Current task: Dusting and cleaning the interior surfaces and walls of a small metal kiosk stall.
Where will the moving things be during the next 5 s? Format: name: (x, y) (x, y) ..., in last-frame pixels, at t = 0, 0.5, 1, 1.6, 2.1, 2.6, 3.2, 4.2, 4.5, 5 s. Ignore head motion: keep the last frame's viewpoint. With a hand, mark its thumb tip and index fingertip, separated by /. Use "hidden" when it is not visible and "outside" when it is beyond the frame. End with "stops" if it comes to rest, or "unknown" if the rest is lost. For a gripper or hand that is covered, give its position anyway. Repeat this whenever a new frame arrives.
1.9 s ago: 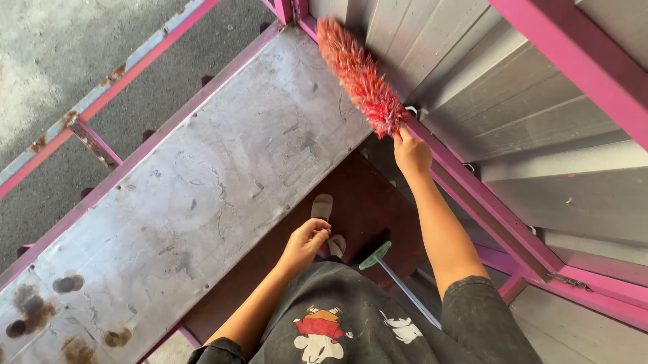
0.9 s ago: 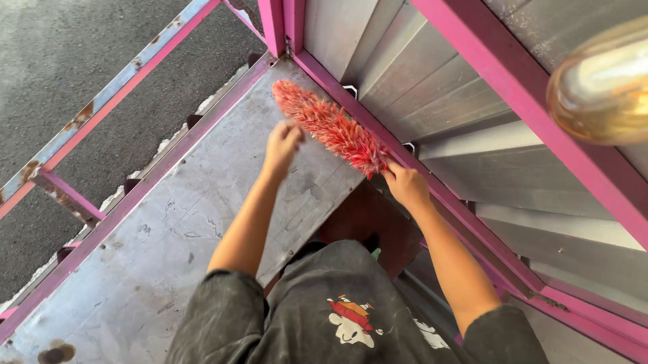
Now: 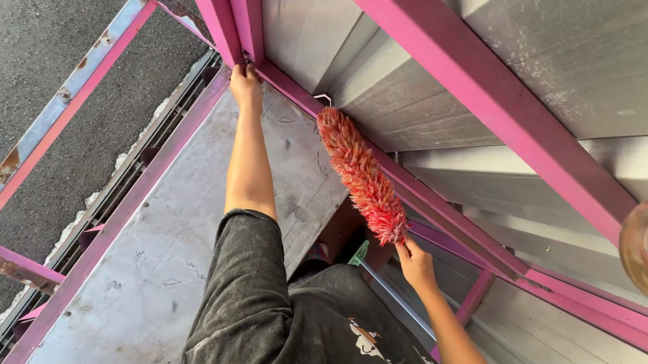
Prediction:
red-orange feather duster: (364, 179) (357, 180) (349, 173) (353, 179) (350, 173) (346, 172) (341, 166) (384, 197) (392, 221) (442, 246)
left hand: (250, 62)/(253, 67) (250, 66)/(250, 68) (247, 66)/(246, 65) (242, 64)/(249, 65) (242, 63)/(249, 63) (241, 62)/(249, 65) (249, 64)/(257, 66) (366, 208)/(365, 202) (407, 262)/(407, 252) (460, 283)/(462, 274)
right hand: (397, 241)/(401, 229) (393, 241)/(396, 228) (386, 233)/(389, 220) (388, 238)/(391, 225) (389, 234)/(392, 221) (385, 231)/(387, 219) (381, 226)/(384, 213) (424, 264)/(428, 250) (438, 290)/(442, 273) (468, 298)/(467, 296)

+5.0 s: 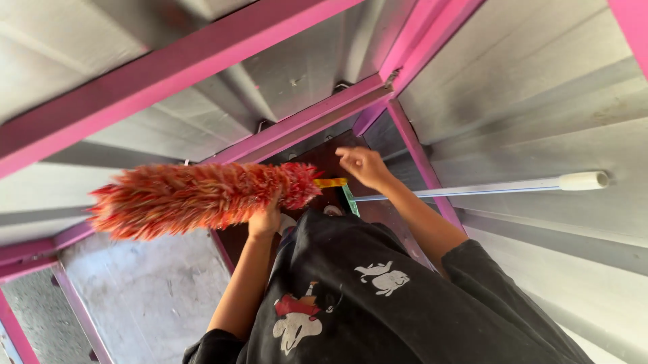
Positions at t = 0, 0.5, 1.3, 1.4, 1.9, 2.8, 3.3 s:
red-orange feather duster: (218, 196) (185, 172) (166, 150) (164, 152) (153, 163) (126, 158) (97, 139)
pink-framed corrugated metal shutter panel: (192, 86) (192, 86) (192, 86) (192, 86) (192, 86) (192, 86) (219, 51)
left hand: (281, 187)/(277, 179) (266, 152)/(238, 120) (204, 150)/(191, 146) (204, 153)/(190, 147) (180, 162)/(177, 158) (205, 135)/(196, 124) (201, 114)/(189, 100)
right hand: (339, 166)/(342, 164) (385, 94)/(387, 94) (389, 86)/(384, 91) (390, 86)/(383, 90) (397, 83)/(389, 87) (376, 75)/(377, 76) (313, 52)/outside

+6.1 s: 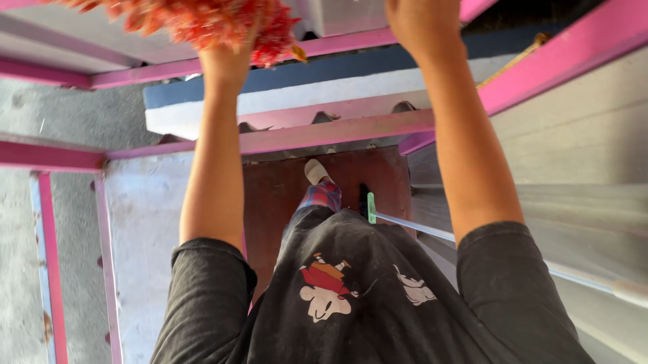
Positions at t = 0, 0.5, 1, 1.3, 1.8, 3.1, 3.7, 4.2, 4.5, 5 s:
red-orange feather duster: (213, 20) (223, 44) (208, 48) (203, 49) (187, 73) (448, 155) (446, 134) (403, 150) (443, 144) (342, 156)
pink-framed corrugated metal shutter panel: (273, 15) (290, 33) (297, 34) (297, 37) (302, 43) stops
left hand: (254, 23)/(231, 3) (267, 52)/(252, 34) (266, 67)/(255, 52) (265, 72)/(251, 53) (290, 108)/(280, 89) (367, 219)/(369, 214) (377, 218)/(379, 215) (368, 213)/(371, 211) (365, 212)/(369, 210) (350, 215)/(353, 210)

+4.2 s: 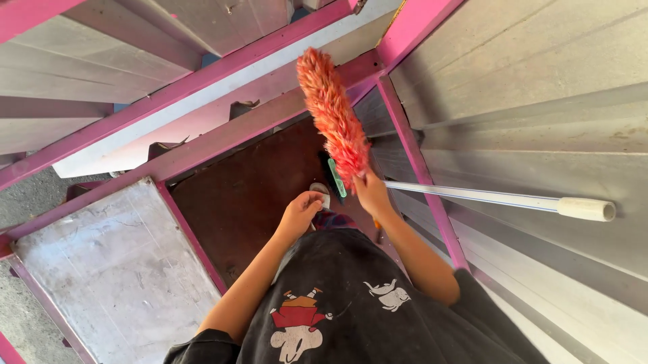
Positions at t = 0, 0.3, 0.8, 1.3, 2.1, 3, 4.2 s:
red-orange feather duster: (335, 121) (373, 102) (277, 146) (243, 163) (200, 183) (283, 147) (193, 191)
left hand: (319, 202)/(322, 197) (316, 202)/(320, 197) (302, 210)/(304, 203) (292, 224)/(293, 215) (251, 274)/(252, 266) (254, 263)/(256, 254) (252, 264)/(254, 255)
right hand: (359, 169)/(362, 170) (382, 157)/(386, 154) (323, 186)/(327, 184) (307, 199)/(310, 197) (254, 215)/(253, 201) (301, 204)/(304, 199) (250, 220)/(257, 218)

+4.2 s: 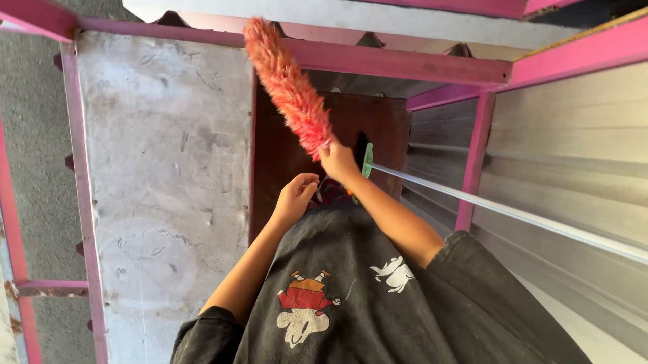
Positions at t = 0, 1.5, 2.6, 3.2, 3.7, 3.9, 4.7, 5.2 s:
red-orange feather duster: (290, 91) (380, 112) (177, 38) (157, 35) (291, 47) (219, 39) (162, 37) (227, 38)
left hand: (313, 186)/(315, 179) (315, 196)/(317, 189) (268, 197)/(269, 189) (257, 194)/(256, 187) (265, 179)/(265, 173) (260, 178)/(259, 171) (262, 178)/(261, 172) (262, 172)/(261, 167)
right hand: (324, 148)/(327, 150) (386, 168)/(390, 165) (239, 58)/(237, 43) (223, 49)/(216, 35) (339, 67)/(331, 46) (277, 55)/(273, 41) (222, 56)/(223, 40) (289, 75)/(293, 64)

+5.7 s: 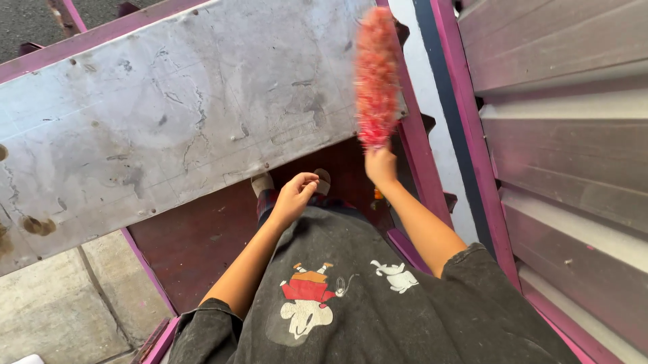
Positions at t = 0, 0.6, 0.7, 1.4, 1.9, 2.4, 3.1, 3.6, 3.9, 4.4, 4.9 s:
red-orange feather duster: (377, 83) (304, 40) (345, 11) (320, 9) (264, 42) (311, 7) (261, 25) (232, 67) (400, 130) (238, 86) (231, 75)
left hand: (315, 184)/(318, 178) (300, 190)/(303, 183) (299, 190)/(302, 183) (294, 188)/(297, 182) (288, 187)/(292, 181) (273, 187)/(277, 180) (243, 191)/(249, 184) (237, 190)/(244, 184) (237, 194)/(244, 188) (228, 185)/(232, 177) (242, 204)/(247, 196)
right hand: (370, 147)/(379, 140) (344, 85)/(352, 79) (350, 70)/(358, 65) (334, 60)/(342, 63) (304, 98)/(310, 90) (307, 68)/(315, 75) (308, 78)/(317, 73) (271, 138)/(281, 130) (366, 178)/(376, 177) (248, 153)/(258, 160) (255, 139)/(265, 138)

